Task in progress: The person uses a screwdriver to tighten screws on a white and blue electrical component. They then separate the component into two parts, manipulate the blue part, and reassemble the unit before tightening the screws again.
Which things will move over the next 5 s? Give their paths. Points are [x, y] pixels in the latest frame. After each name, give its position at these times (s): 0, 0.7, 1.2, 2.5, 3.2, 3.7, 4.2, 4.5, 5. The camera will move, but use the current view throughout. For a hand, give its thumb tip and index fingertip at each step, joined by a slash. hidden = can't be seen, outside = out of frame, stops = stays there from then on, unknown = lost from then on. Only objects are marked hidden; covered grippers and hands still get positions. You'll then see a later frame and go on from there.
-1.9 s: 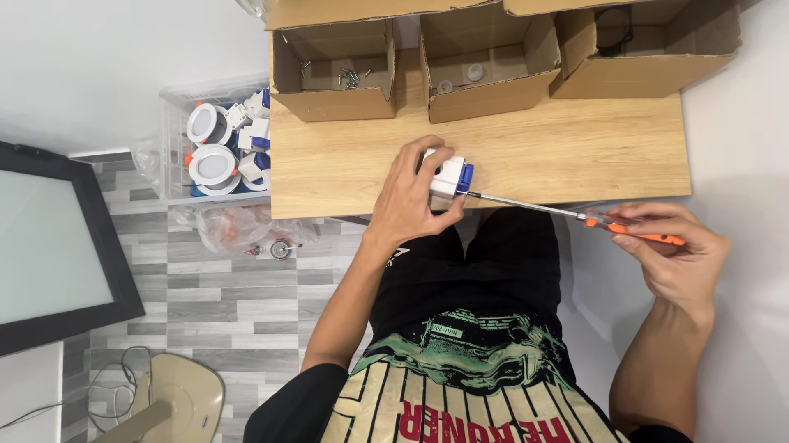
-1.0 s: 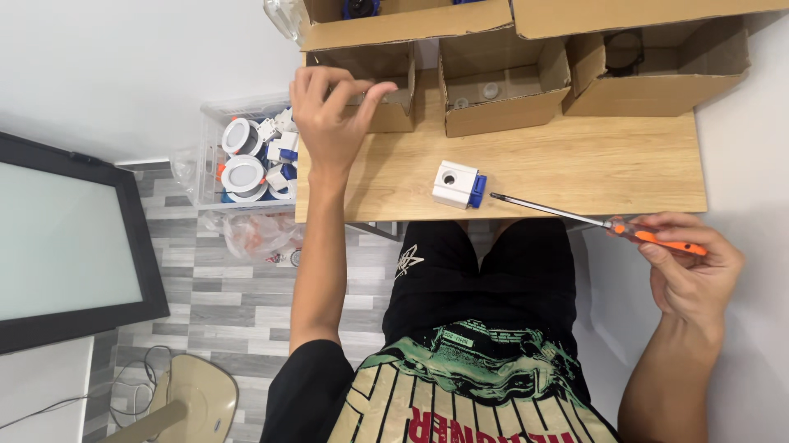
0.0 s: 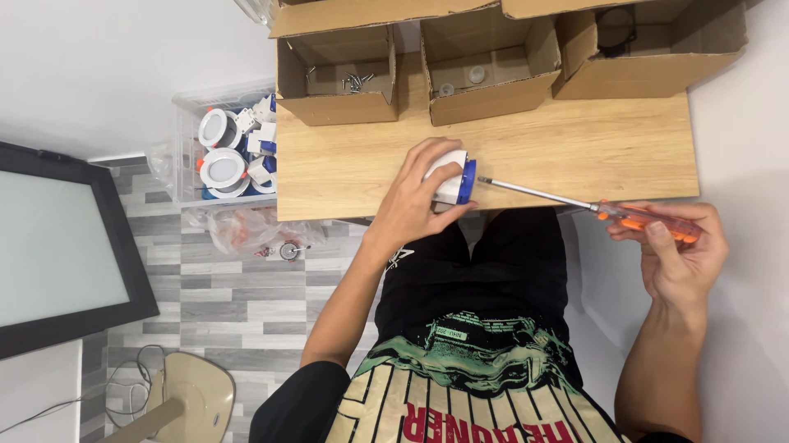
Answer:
orange-handled screwdriver: [599, 210] [582, 213] stops
left hand: [479, 210]/[463, 177] [476, 213]/[468, 178] [476, 209]/[468, 179] [477, 208]/[469, 177] [458, 202]/[466, 179] [457, 206]/[466, 180] [456, 204]/[466, 179] [466, 202]/[466, 179] [459, 204]/[466, 179]
right hand: [655, 226]/[659, 219] [634, 220]/[635, 219] [618, 233]/[620, 215] [603, 238]/[619, 223] [617, 216]/[610, 213] [626, 212]/[612, 215] [624, 212]/[612, 215] [611, 238]/[629, 224] [612, 236]/[629, 220]

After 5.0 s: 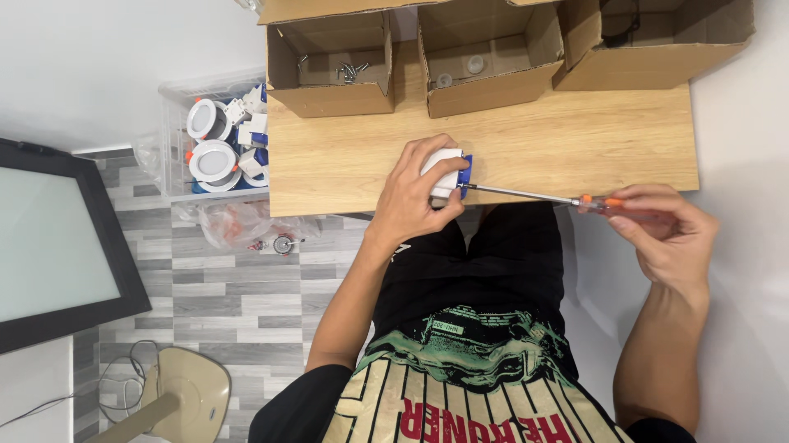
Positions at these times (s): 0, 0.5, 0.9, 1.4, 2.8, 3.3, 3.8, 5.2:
orange-handled screwdriver: [583, 203] [588, 205] [599, 207] [588, 157] [568, 143] [568, 143] [568, 143] [588, 148]
small silver screw: [462, 186] [463, 186] [466, 185] [351, 39] hidden hidden hidden hidden
left hand: [459, 197]/[466, 172] [463, 193]/[467, 173] [469, 192]/[467, 190] [353, 51]/[349, 56] outside outside [576, 419]/[571, 411] [477, 202]/[467, 157]
right hand: [614, 229]/[631, 213] [618, 228]/[634, 218] [631, 232]/[646, 221] [615, 177]/[628, 169] [390, 366]/[361, 342] [393, 362]/[359, 344] [393, 367]/[357, 338] [616, 168]/[634, 154]

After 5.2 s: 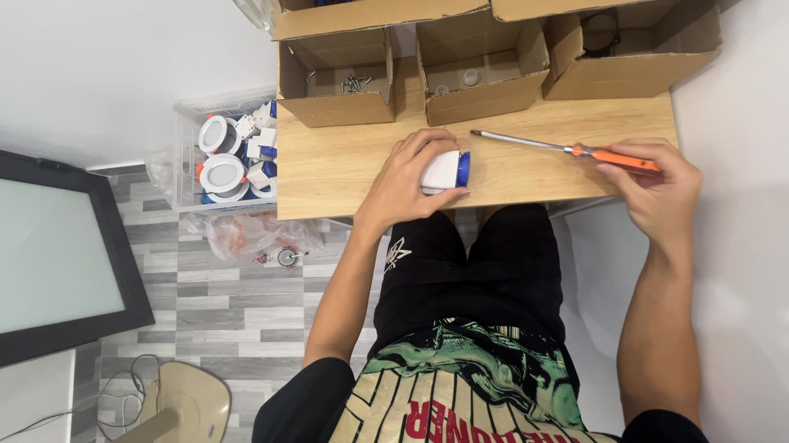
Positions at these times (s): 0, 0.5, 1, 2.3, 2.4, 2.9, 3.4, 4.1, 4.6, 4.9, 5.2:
orange-handled screwdriver: [574, 150] [592, 194] [580, 194] stops
left hand: [471, 200]/[460, 158] [473, 198]/[459, 177] [471, 199]/[466, 179] stops
right hand: [602, 169]/[617, 155] [638, 209]/[651, 198] [624, 205]/[635, 196] [610, 213]/[613, 202] [606, 219]/[615, 206] [603, 216]/[615, 202] [605, 215]/[612, 202] [599, 219]/[612, 194] [601, 217]/[619, 197] [617, 196]/[609, 198] [603, 217]/[617, 196]

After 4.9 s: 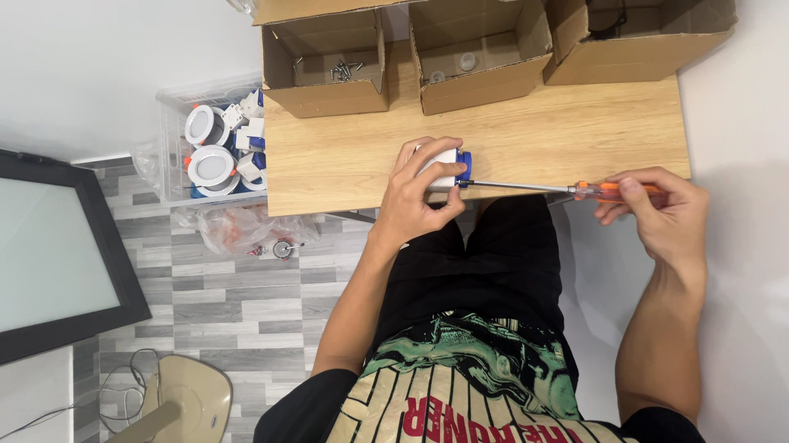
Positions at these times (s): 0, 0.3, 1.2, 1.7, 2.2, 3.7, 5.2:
orange-handled screwdriver: [578, 190] [581, 189] [584, 192] [583, 189] [592, 192] [612, 185] [574, 196]
left hand: [457, 190]/[466, 177] [459, 190]/[466, 177] [459, 188]/[464, 178] [458, 187]/[462, 182] [458, 191]/[454, 193] [467, 189]/[454, 155] [466, 196]/[465, 183]
right hand: [625, 187]/[616, 189] [610, 210]/[625, 187] [618, 208]/[627, 192] [625, 191]/[621, 184] [623, 216]/[634, 225] [670, 201]/[677, 194] [615, 203]/[616, 202]

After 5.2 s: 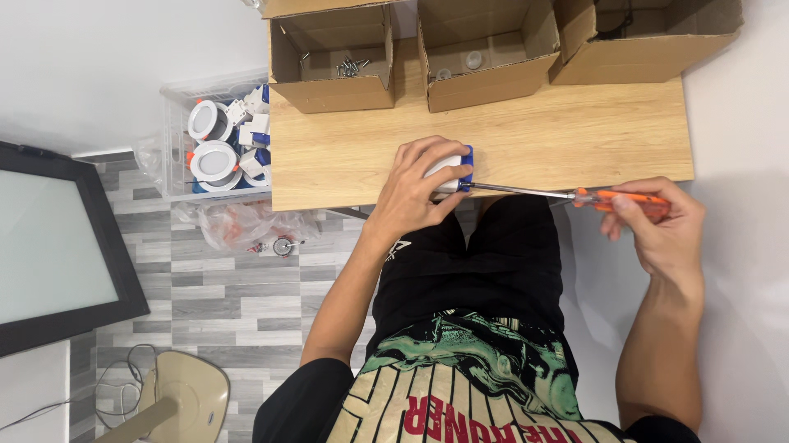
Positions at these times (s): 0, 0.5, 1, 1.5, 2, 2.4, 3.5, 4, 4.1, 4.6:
orange-handled screwdriver: [578, 196] [577, 198] [577, 199] [579, 197] [579, 197] [578, 200] [578, 198] [582, 195] [583, 196] [597, 202]
right hand: [620, 203]/[620, 202] [620, 205]/[615, 197] [611, 216]/[619, 192] [606, 220]/[624, 197] [605, 223]/[622, 203] [608, 215]/[617, 203] [610, 208]/[615, 200] [614, 208]/[621, 200] [615, 211]/[626, 205] [627, 228]/[642, 221]

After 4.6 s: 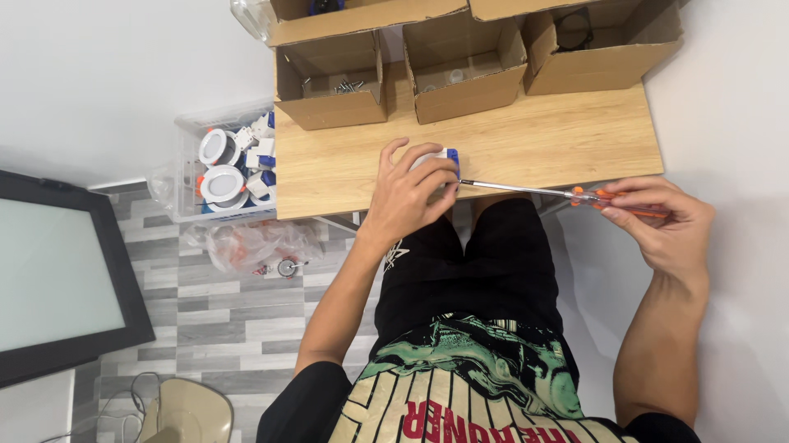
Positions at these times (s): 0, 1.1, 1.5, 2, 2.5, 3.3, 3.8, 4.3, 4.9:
orange-handled screwdriver: [576, 196] [566, 155] [548, 142] [550, 135] stops
blue socket with black core: [452, 162] [458, 169] [452, 171] [433, 149] [418, 151] [448, 207] [463, 187] [388, 187] [402, 191]
black rubber gasket ring: hidden hidden hidden hidden hidden [445, 203] [478, 176] [589, 89] hidden
left hand: [457, 185]/[453, 190] [395, 102]/[374, 101] [455, 205]/[467, 162] [441, 185]/[456, 139] [437, 189]/[432, 138] [450, 234]/[446, 185] [464, 218]/[465, 172] [402, 222]/[373, 168] [413, 226]/[389, 161]
right hand: [605, 217]/[617, 209] [588, 173]/[598, 161] [569, 160]/[572, 148] [559, 153]/[570, 138] [473, 193]/[475, 172] [469, 192]/[459, 179] [493, 176]/[490, 182] [639, 90]/[642, 90] [598, 67]/[608, 59]

